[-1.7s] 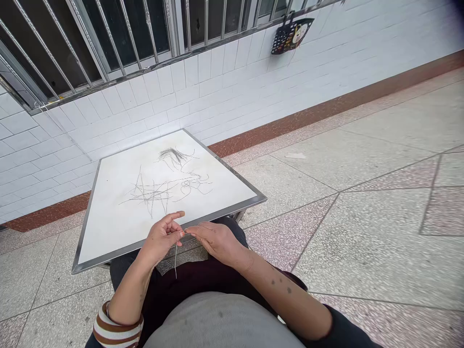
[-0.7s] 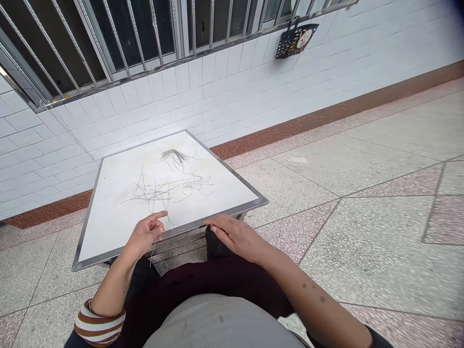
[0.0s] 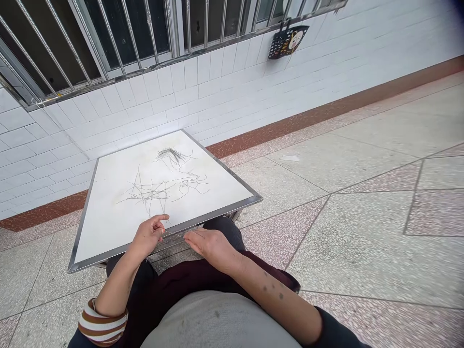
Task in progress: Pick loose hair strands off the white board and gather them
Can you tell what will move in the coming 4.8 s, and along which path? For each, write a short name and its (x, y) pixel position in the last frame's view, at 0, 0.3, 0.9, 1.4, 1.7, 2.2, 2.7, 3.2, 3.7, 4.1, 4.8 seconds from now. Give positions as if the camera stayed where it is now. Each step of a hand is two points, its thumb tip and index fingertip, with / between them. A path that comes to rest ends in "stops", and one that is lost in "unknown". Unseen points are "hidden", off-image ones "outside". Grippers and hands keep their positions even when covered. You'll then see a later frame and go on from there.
thin dark strand: (174, 237) (175, 237) (169, 226) (188, 222) (184, 225) (177, 234) (175, 228) (180, 231) (179, 226) (180, 222) (182, 220)
left hand: (165, 230)/(170, 219) (159, 228)/(164, 218) (151, 221)/(154, 211) (152, 211)/(150, 202) (181, 216)/(182, 211) (160, 211)/(165, 213) (170, 219)/(176, 216) (146, 215)/(155, 210) (166, 221)/(167, 214) (171, 220)/(171, 213) (164, 215)/(165, 208)
right hand: (189, 239)/(189, 242) (195, 241)/(195, 244) (193, 226)/(190, 223) (190, 222)/(188, 226) (191, 229)/(188, 231) (187, 250)/(190, 259) (177, 231)/(175, 225) (185, 232)/(183, 232) (183, 229)/(179, 229) (183, 224)/(179, 223) (186, 217)/(182, 217)

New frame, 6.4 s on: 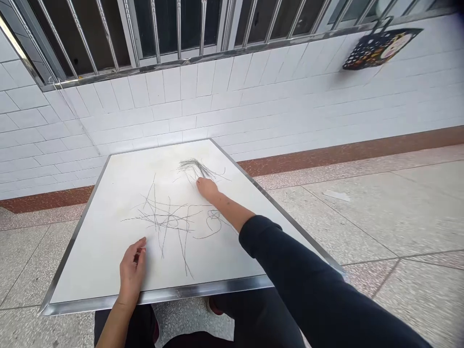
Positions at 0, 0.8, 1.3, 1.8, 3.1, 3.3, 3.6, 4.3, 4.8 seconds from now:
thin dark strand: (150, 191) (145, 193) (149, 196) (166, 206) outside outside outside outside outside
left hand: (145, 248)/(145, 239) (144, 248)/(147, 241) (142, 247)/(145, 239) (141, 248)/(144, 240) (131, 287)/(135, 264) (133, 295)/(134, 269) (182, 323)/(193, 295) (189, 332)/(192, 298) (193, 326)/(189, 288)
right hand: (196, 185)/(198, 185) (158, 195)/(151, 197) (167, 196)/(158, 197) (172, 200)/(169, 202) (201, 294)/(191, 298) (205, 302)/(194, 306) (201, 321)/(192, 327) (202, 316)/(194, 319) (205, 320)/(194, 313)

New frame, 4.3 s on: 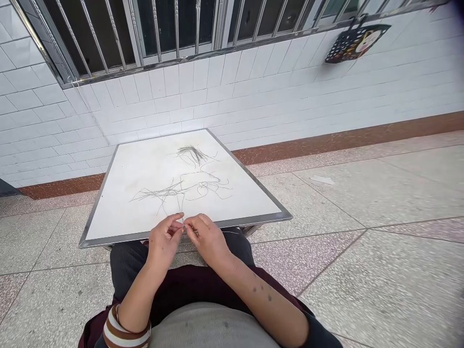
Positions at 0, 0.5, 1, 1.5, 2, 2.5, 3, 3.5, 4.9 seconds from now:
thin dark strand: (183, 226) (186, 224) (185, 226) (184, 229) (185, 230) (178, 233) (185, 238) (182, 235) (197, 161)
left hand: (182, 230)/(184, 216) (184, 227)/(183, 213) (185, 226)/(182, 213) (179, 229)/(185, 216) (183, 228)/(184, 215) (168, 220)/(168, 209) (164, 219)/(164, 208) (169, 220)/(168, 208) (151, 213)/(152, 210)
right hand: (190, 225)/(185, 227) (192, 227)/(185, 225) (189, 227)/(187, 228) (189, 229)/(186, 231) (187, 230)/(187, 231) (190, 243)/(188, 250) (203, 253)/(204, 263) (197, 248)/(192, 244) (196, 169)/(198, 168)

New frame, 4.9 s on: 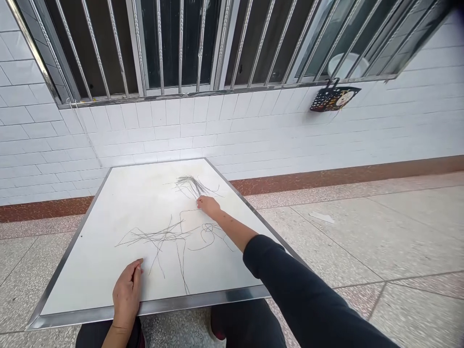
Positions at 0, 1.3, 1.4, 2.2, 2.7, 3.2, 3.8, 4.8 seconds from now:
thin dark strand: (188, 211) (191, 211) (197, 209) (205, 310) (197, 333) (194, 338) outside (197, 344)
left hand: (138, 268)/(141, 261) (137, 267)/(141, 261) (137, 267)/(141, 261) (174, 296)/(175, 272) (169, 318)/(178, 287) (187, 333)/(194, 304) (182, 334)/(199, 317) (171, 332)/(186, 304)
right hand: (196, 205)/(198, 203) (192, 213)/(192, 209) (196, 211)/(197, 209) (209, 317)/(209, 317) (204, 339)/(200, 335) (195, 344)/(192, 347) outside outside

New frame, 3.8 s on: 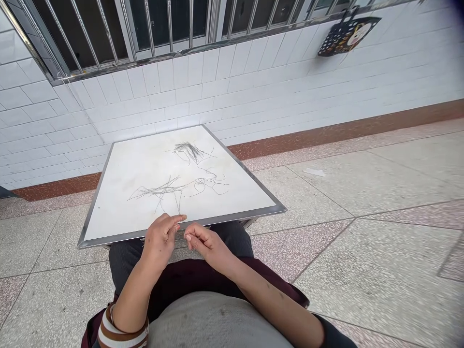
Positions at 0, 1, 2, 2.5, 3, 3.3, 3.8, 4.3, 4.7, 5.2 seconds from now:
thin dark strand: (185, 235) (186, 231) (191, 253) (193, 253) (191, 251) (186, 248) (186, 242) (182, 241) (185, 245) (189, 231)
left hand: (176, 225)/(187, 217) (170, 226)/(179, 214) (175, 228)/(182, 217) (176, 230)/(183, 220) (174, 227)/(179, 216) (168, 224)/(175, 215) (157, 222)/(163, 211) (170, 226)/(176, 214) (173, 228)/(180, 218) (168, 222)/(171, 211)
right hand: (187, 235)/(188, 243) (197, 232)/(193, 235) (187, 244)/(184, 246) (188, 249)/(186, 249) (189, 246)/(187, 247) (190, 248)/(188, 250) (209, 249)/(208, 254) (186, 242)/(183, 243) (186, 246)/(188, 247) (196, 232)/(193, 233)

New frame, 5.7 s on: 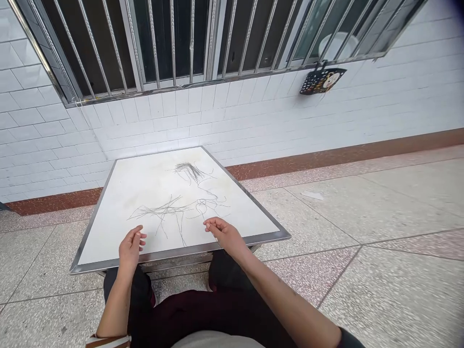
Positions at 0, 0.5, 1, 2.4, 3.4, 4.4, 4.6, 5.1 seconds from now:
thin dark strand: (204, 224) (187, 181) (190, 169) hidden hidden hidden hidden hidden
thin dark strand: hidden (184, 228) (184, 228) (187, 223) (190, 216) (191, 253) (192, 253) (211, 286)
left hand: (140, 230)/(141, 227) (135, 236)/(135, 230) (137, 237)/(136, 230) (134, 236)/(134, 228) (134, 236)/(133, 229) (181, 259)/(181, 237) (181, 260)/(181, 239) (180, 264)/(193, 246)
right hand: (206, 222)/(204, 224) (186, 182)/(188, 183) (192, 174)/(192, 174) (187, 222)/(189, 223) (193, 214)/(191, 211) (196, 255)/(191, 256) (196, 257)/(193, 258) (197, 259)/(196, 266)

